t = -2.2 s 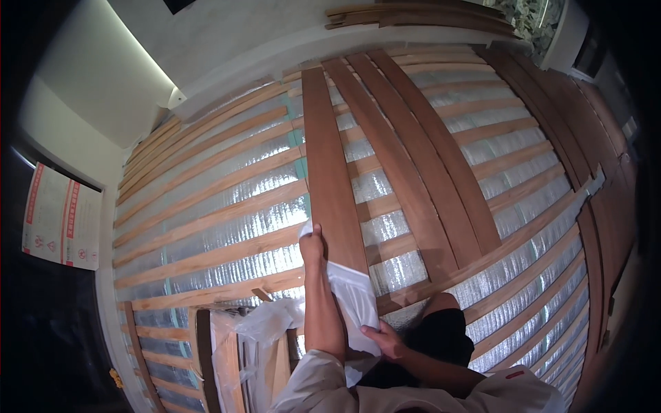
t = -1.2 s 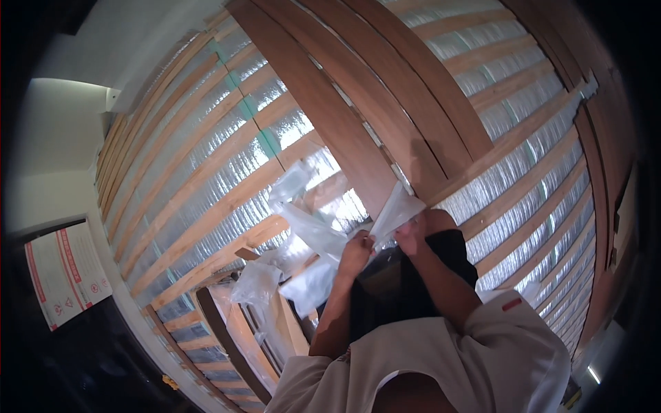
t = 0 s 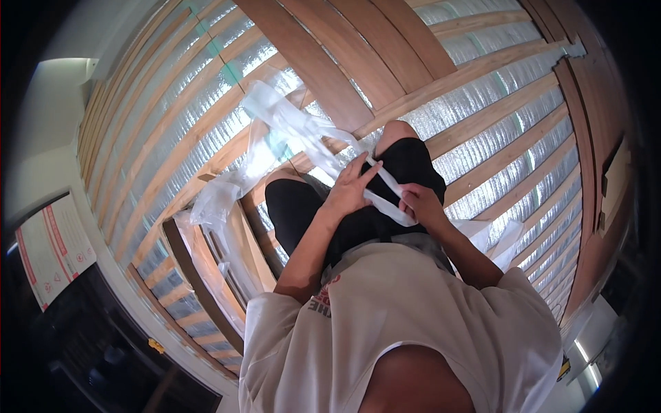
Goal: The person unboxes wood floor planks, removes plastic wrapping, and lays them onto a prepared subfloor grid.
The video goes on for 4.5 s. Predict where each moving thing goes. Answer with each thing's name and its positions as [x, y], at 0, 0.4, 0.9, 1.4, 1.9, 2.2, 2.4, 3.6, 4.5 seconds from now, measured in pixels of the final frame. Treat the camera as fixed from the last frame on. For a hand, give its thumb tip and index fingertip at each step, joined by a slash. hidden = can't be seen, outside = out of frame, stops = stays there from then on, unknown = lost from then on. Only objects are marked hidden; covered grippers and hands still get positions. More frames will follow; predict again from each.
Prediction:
long white foam wrapping strip: [325, 155] [330, 216] [281, 171] [269, 173] [280, 151] [278, 164] [269, 205] [236, 193] [250, 360]
white foam wrapping sheet: [473, 235] [473, 235] [469, 239] [456, 233] [441, 235] [451, 251] [452, 256] hidden [317, 309]
white foam wrapping sheet: [508, 244] [508, 244] [508, 244] [508, 244] [508, 244] [511, 241] [503, 249] hidden [242, 354]
left hand: [369, 199]/[381, 165] [358, 224]/[357, 217] [263, 176]/[245, 164] [275, 235]/[272, 228] [259, 256]/[255, 253] [248, 259]/[244, 255] [253, 251]/[248, 251] [241, 194]/[243, 195] [307, 307]/[276, 314]
right hand: [405, 194]/[398, 189] [410, 232]/[396, 225] [474, 224]/[471, 225] [463, 236]/[460, 238] [449, 234]/[462, 233] [485, 251]/[485, 251] [479, 251]/[481, 254] [493, 238]/[496, 242] [289, 290]/[281, 282]

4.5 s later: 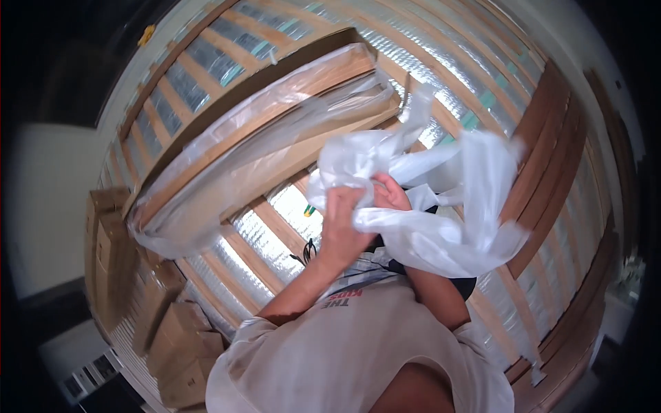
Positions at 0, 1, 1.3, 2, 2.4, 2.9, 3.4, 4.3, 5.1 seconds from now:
reddish-brown wood floor plank: [243, 132] [243, 132] [243, 132] [307, 93] [284, 126] [356, 148] [367, 177] [372, 213] [517, 228]
long white foam wrapping strip: [382, 170] [199, 249] [196, 249] [196, 249] [196, 249] [196, 249] [196, 249] [196, 249] hidden
left hand: [382, 222]/[367, 186] [217, 223]/[213, 216] [305, 106]/[308, 98] [311, 101]/[310, 72] [324, 117]/[332, 103] [347, 163]/[375, 141] [368, 149]/[377, 138] [334, 187]/[314, 193] [415, 204]/[399, 189]
right hand: [374, 192]/[369, 179] [452, 221]/[447, 217] [454, 232]/[451, 228] [470, 263]/[469, 262] [460, 260]/[461, 257] [389, 192]/[396, 169] [393, 200]/[392, 176] [543, 235]/[540, 222] [515, 241]/[515, 230]

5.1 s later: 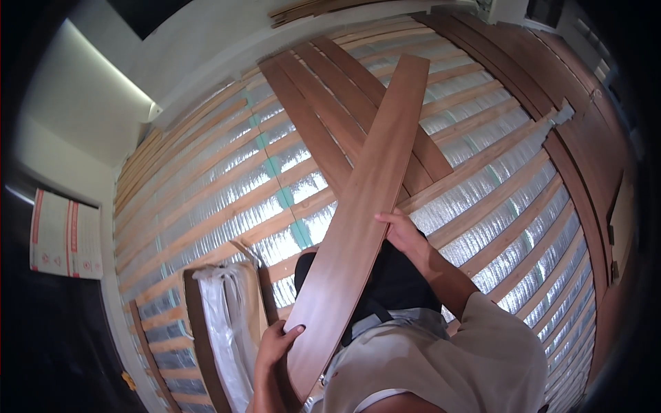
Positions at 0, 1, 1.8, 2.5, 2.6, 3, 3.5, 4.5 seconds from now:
reddish-brown wood floor plank: [362, 217] [385, 105] [409, 91] stops
long white foam wrapping strip: [237, 345] [237, 345] [237, 345] [237, 345] [237, 345] [237, 345] [237, 345] [235, 316]
clear plastic box liner: [232, 310] [232, 310] [232, 310] [232, 310] [232, 310] [232, 310] [244, 322] [247, 330]
left hand: [303, 323]/[297, 322] [371, 111]/[371, 118] [389, 181]/[386, 182] [305, 265]/[306, 266] [301, 263]/[303, 264] [270, 298]/[272, 303] [244, 333]/[241, 329] [219, 342]/[210, 337]
right hand: [379, 215]/[370, 209] [421, 180]/[414, 178] [473, 169]/[468, 176] [442, 216]/[441, 217] [428, 242]/[428, 246] [414, 318]/[417, 318] [459, 279]/[457, 280] [468, 286]/[469, 288]

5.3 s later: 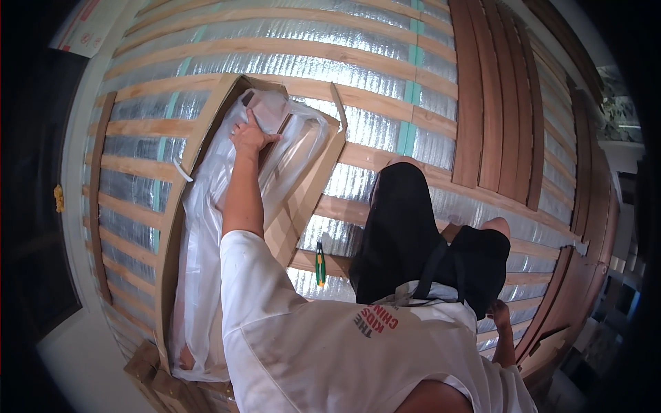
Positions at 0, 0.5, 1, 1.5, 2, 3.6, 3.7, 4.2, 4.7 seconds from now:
long white foam wrapping strip: [212, 196] [223, 201] [247, 192] [288, 168] [274, 175] [349, 180] [345, 180] [395, 148] [342, 187]
clear plastic box liner: [284, 165] [292, 138] [245, 138] [249, 124] [242, 113] hidden hidden hidden [215, 213]
left hand: [280, 140]/[246, 112] [299, 156]/[268, 119] [317, 149]/[308, 121] [318, 150]/[308, 121] [304, 143]/[307, 124] [359, 157]/[334, 143] [350, 146]/[329, 133] [375, 173]/[345, 148] [349, 171]/[343, 159]
right hand: [492, 302]/[490, 301] [505, 282]/[503, 277] [499, 277]/[496, 274] [496, 286]/[495, 282] [462, 315]/[462, 313] [471, 337]/[469, 333] [470, 338]/[467, 335] [453, 338]/[450, 336] [475, 326]/[473, 322]

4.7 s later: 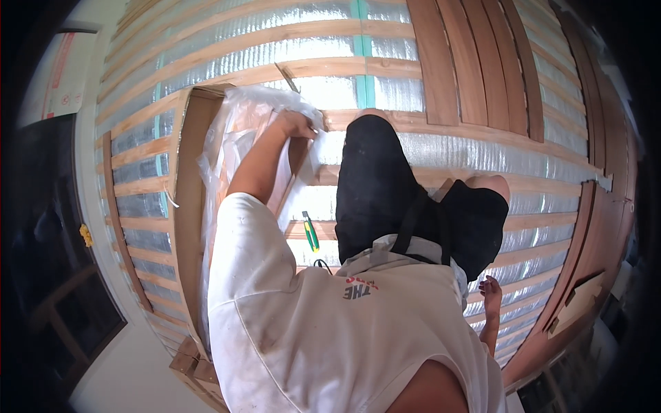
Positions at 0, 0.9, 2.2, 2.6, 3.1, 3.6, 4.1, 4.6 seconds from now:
reddish-brown wood floor plank: [277, 191] [235, 225] [253, 245] [260, 257] [310, 222] [418, 163] [451, 131] [507, 91]
long white foam wrapping strip: [305, 155] [269, 223] [275, 243] [282, 216] [341, 271] hidden hidden hidden
left hand: [315, 138]/[311, 128] [279, 208]/[243, 181] [300, 220]/[270, 196] [315, 213]/[272, 179] [317, 335]/[312, 294] [270, 273]/[268, 277] [383, 174]/[352, 180] [396, 176]/[370, 157]
right hand: [487, 282]/[486, 277] [500, 245]/[498, 241] [449, 184]/[445, 178] [337, 178]/[323, 173] [413, 130]/[399, 119] [475, 138]/[462, 126] [445, 166]/[439, 147] [524, 98]/[518, 87]

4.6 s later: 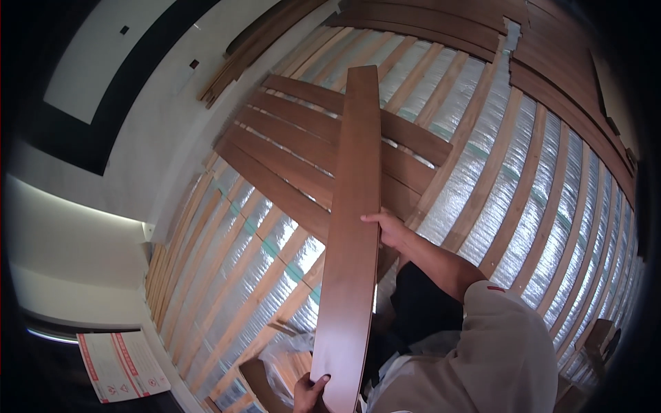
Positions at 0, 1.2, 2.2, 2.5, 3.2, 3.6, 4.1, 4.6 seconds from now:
reddish-brown wood floor plank: [353, 227] [362, 104] [378, 81] [378, 87] stops
reddish-brown wood floor plank: [344, 396] [344, 396] [344, 396] [344, 396] [344, 396] [350, 399] [335, 384] [345, 394]
left hand: [327, 375]/[321, 367] [365, 118]/[367, 122] [385, 191]/[366, 167] [378, 186]/[368, 170] [313, 373]/[312, 373] [334, 395]/[320, 395] [341, 394]/[312, 394] [348, 412]/[318, 404]
right hand: [363, 216]/[357, 208] [415, 166]/[412, 161] [466, 132]/[467, 139] [458, 196]/[462, 196] [492, 272]/[493, 266] [476, 250]/[482, 248] [468, 275]/[471, 276] [391, 306]/[391, 298]

